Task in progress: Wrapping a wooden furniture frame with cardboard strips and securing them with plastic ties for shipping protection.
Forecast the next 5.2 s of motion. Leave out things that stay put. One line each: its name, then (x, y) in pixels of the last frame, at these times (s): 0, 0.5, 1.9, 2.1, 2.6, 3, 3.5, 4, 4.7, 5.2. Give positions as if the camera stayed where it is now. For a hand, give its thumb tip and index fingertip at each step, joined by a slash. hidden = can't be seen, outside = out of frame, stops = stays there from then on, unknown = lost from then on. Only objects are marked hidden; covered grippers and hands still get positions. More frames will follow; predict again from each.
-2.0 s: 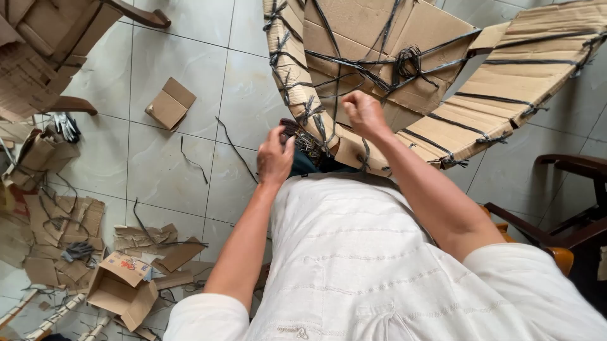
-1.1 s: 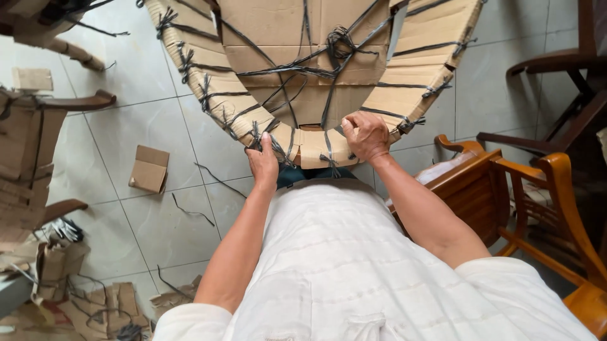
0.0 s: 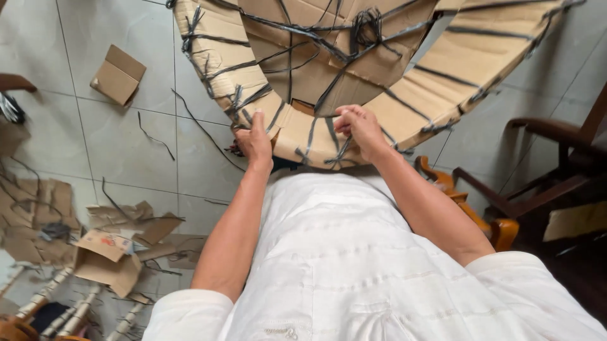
cardboard-wrapped wooden chair: (341, 57) (345, 52) (339, 48) (342, 42) stops
black plastic tie: hidden (325, 93) (341, 35) (360, 40) (335, 123) (339, 108) (336, 104) (336, 103) (268, 127) (295, 135)
left hand: (263, 116)/(252, 122) (255, 107)/(242, 117) (256, 104)/(240, 116) (269, 113)/(258, 112) (275, 95)/(284, 90) (250, 95)/(271, 92) (239, 103)/(261, 101) (229, 107)/(255, 104) (254, 113)/(263, 78) (269, 135)/(281, 150)
right hand: (344, 114)/(338, 110) (335, 96)/(331, 91) (360, 88)/(347, 77) (372, 88)/(356, 74) (369, 121)/(364, 107) (401, 93)/(401, 83) (407, 79)/(408, 68) (413, 74)/(415, 63) (272, 149)/(251, 114) (315, 130)/(321, 135)

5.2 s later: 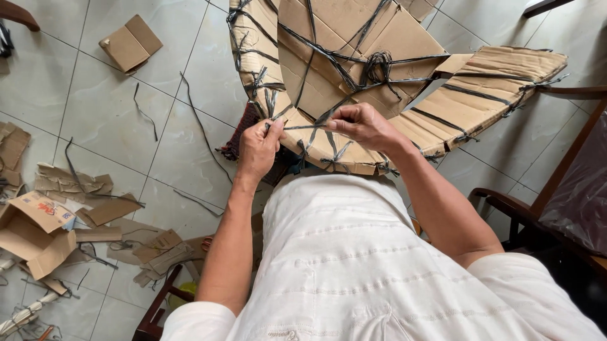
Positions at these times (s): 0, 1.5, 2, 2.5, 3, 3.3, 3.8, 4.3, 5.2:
black plastic tie: (305, 126) (369, 107) (325, 93) (313, 103) (308, 113) (305, 119) (285, 147) (288, 137) (300, 137)
left hand: (281, 120)/(286, 139) (260, 180)/(263, 180) (267, 169)/(271, 171) (296, 161)/(298, 160) (282, 134)/(260, 118) (290, 132)/(295, 138) (280, 176)/(290, 182) (272, 177)/(274, 181) (265, 168)/(268, 171)
right hand: (326, 125)/(329, 132) (368, 91)/(365, 90) (330, 95)/(329, 95) (300, 117)/(297, 121) (315, 126)/(317, 130) (335, 107)/(340, 111) (334, 103)/(338, 106) (341, 111)/(348, 114) (348, 111)/(350, 109)

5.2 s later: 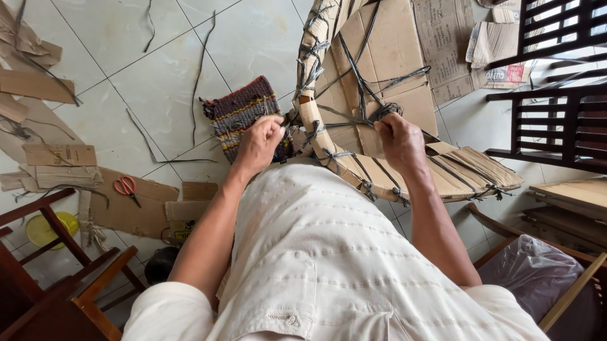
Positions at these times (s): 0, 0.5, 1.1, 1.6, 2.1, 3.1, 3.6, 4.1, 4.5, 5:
black plastic tie: (327, 121) (321, 121) (310, 114) (310, 108) (314, 110) (316, 111) (308, 107) (306, 108) (305, 114) (307, 115)
left hand: (281, 128)/(280, 133) (318, 112)/(318, 114) (316, 117)/(314, 115) (311, 117)/(309, 116) (307, 114)/(306, 116) (311, 108)/(308, 113) (311, 101)/(308, 110) (304, 96)/(302, 106) (297, 106)/(300, 107) (305, 118)/(304, 127)
right hand: (378, 124)/(378, 125) (330, 119)/(330, 120) (322, 113)/(313, 103) (318, 100)/(319, 103) (323, 100)/(326, 105) (334, 108)/(329, 87) (309, 115)/(314, 105) (308, 120)/(307, 120) stops

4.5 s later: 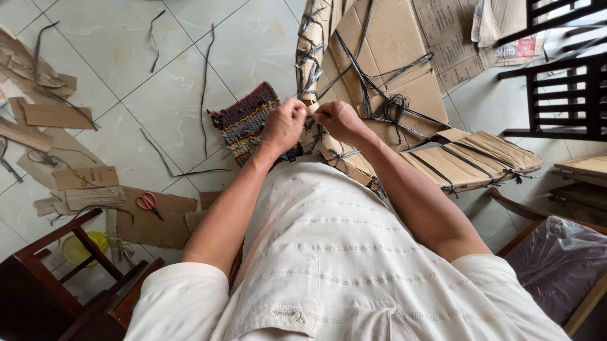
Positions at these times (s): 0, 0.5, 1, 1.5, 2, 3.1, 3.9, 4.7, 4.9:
black plastic tie: (310, 116) (312, 116) (311, 115) (330, 118) (321, 111) (314, 111) stops
left hand: (301, 109)/(304, 109) (310, 119)/(310, 128) (297, 119)/(297, 131) (323, 113)/(322, 112) (320, 119)/(323, 118) (313, 118)/(307, 93) (310, 117)/(304, 88) (306, 113)/(305, 98) (307, 113)/(309, 111)
right hand: (314, 119)/(314, 121) (313, 118)/(312, 118) (325, 111)/(327, 113) (348, 120)/(349, 121) (330, 93)/(328, 99) (317, 110)/(318, 109) (317, 112)/(313, 107) (315, 112)/(315, 115) (313, 108)/(315, 117)

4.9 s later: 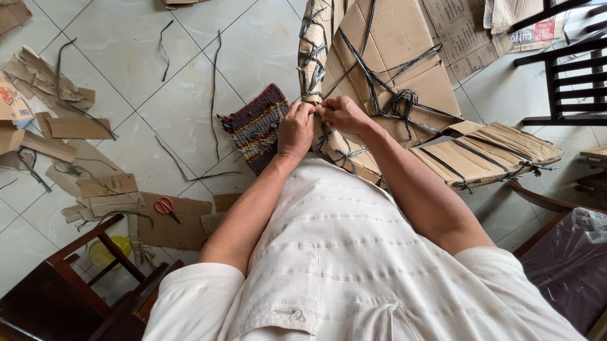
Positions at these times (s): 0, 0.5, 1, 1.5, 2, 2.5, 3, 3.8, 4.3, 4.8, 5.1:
black plastic tie: hidden hidden hidden hidden hidden hidden hidden hidden (390, 103) (403, 86) (430, 91)
left hand: (311, 114)/(313, 112) (315, 120)/(312, 114) (313, 117)/(312, 119) (307, 122)/(307, 125) (293, 131)/(285, 127) (337, 125)/(316, 128) (332, 119)/(317, 118) (328, 118)/(321, 119) (328, 113)/(317, 111) (325, 122)/(312, 122) (331, 119)/(314, 118)
right hand: (317, 109)/(320, 117) (316, 109)/(317, 115) (317, 112)/(318, 114) (323, 104)/(324, 107) (349, 111)/(348, 111) (363, 154)/(362, 152) (381, 147)/(377, 146) (406, 91)/(395, 95) (404, 88)/(390, 90) (402, 81)/(401, 78) (428, 93)/(429, 99)

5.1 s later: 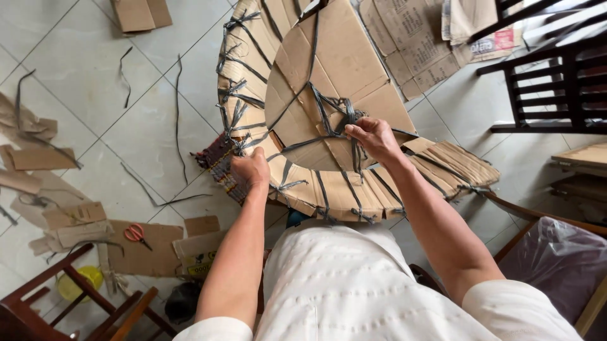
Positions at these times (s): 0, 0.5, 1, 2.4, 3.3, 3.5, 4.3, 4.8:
black plastic tie: (351, 123) (344, 137) (296, 169) (297, 190) (354, 192) (351, 190) (413, 204) (416, 204)
left hand: (260, 153)/(246, 152) (329, 176)/(318, 160) (302, 172)/(305, 168) (250, 160)/(264, 157) (312, 197)/(317, 202) (313, 191)/(317, 194) (371, 207)/(360, 225) (410, 203)/(402, 211)
right hand: (348, 126)/(351, 131) (346, 138)/(343, 136) (323, 174)/(320, 173) (341, 207)/(346, 211) (411, 160)/(392, 165) (407, 159)/(392, 165) (494, 163)/(475, 170) (420, 201)/(433, 176)

